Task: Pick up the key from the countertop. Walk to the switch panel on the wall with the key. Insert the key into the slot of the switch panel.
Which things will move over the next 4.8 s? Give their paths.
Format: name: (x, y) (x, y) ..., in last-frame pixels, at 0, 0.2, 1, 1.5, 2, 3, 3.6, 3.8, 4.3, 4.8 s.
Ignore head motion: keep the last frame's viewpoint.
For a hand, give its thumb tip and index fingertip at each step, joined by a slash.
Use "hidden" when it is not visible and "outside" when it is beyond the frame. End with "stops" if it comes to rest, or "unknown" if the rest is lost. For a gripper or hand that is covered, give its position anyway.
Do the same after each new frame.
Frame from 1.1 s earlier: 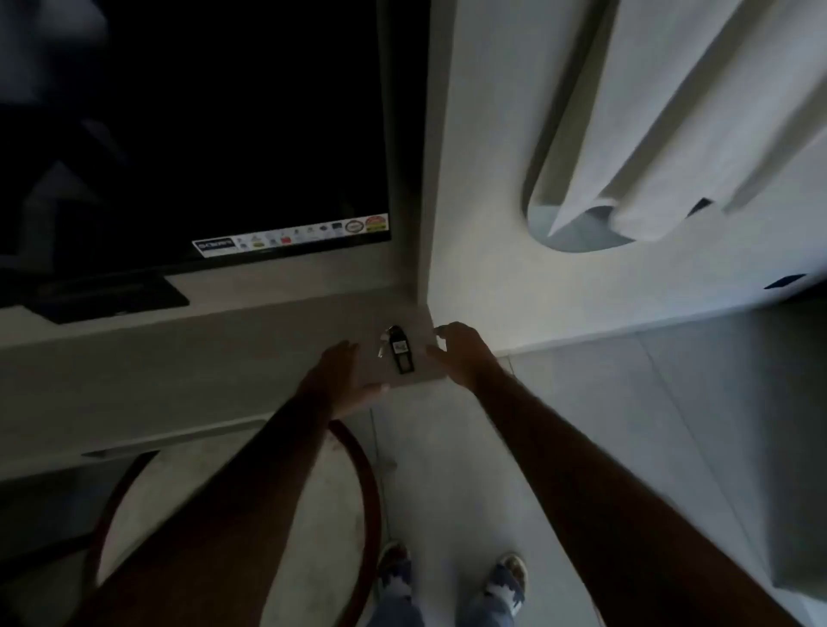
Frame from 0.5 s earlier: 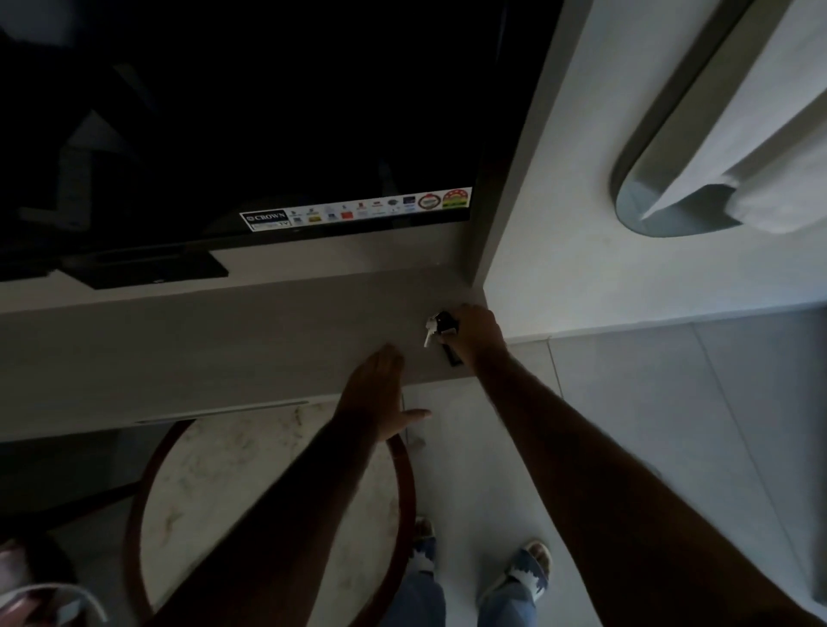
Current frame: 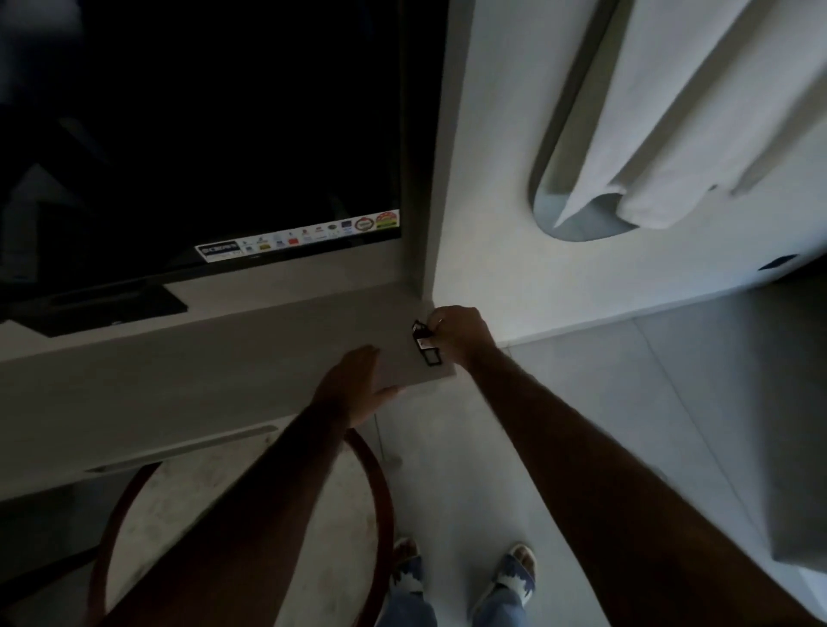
keys with black tag: (425, 343) (469, 325) outside outside hidden outside outside outside outside outside
left hand: (402, 386)/(375, 347) (431, 364)/(408, 317) (801, 188)/(752, 97) outside outside outside outside outside outside outside
right hand: (421, 342)/(431, 337) (465, 325)/(475, 320) outside outside outside outside outside outside outside outside

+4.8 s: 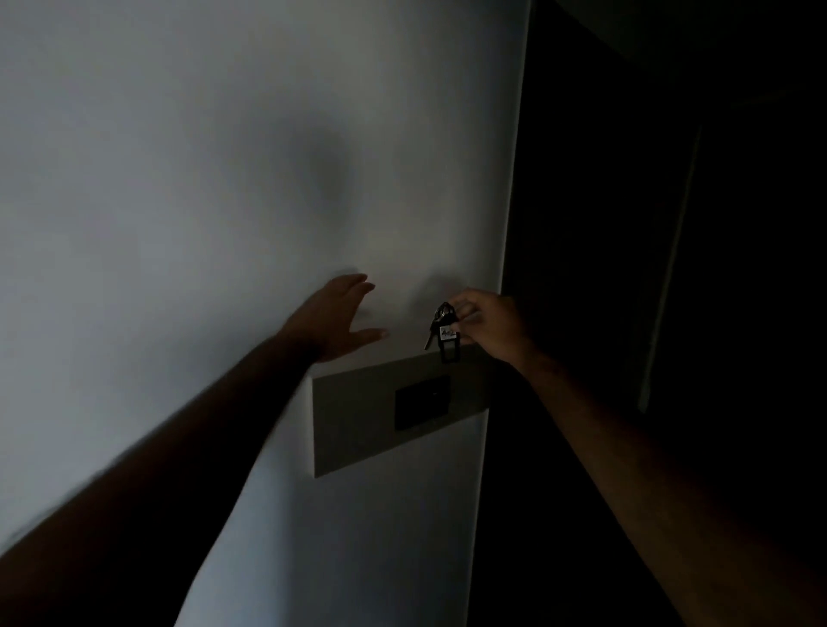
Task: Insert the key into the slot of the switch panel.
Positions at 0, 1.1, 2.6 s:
keys with black tag: (447, 332) (438, 323) (433, 379)
left hand: (385, 333)/(367, 284) (417, 316)/(394, 275) (422, 317)/(388, 275)
right hand: (457, 332)/(450, 311) (443, 321)/(438, 305) (438, 378)/(434, 364)

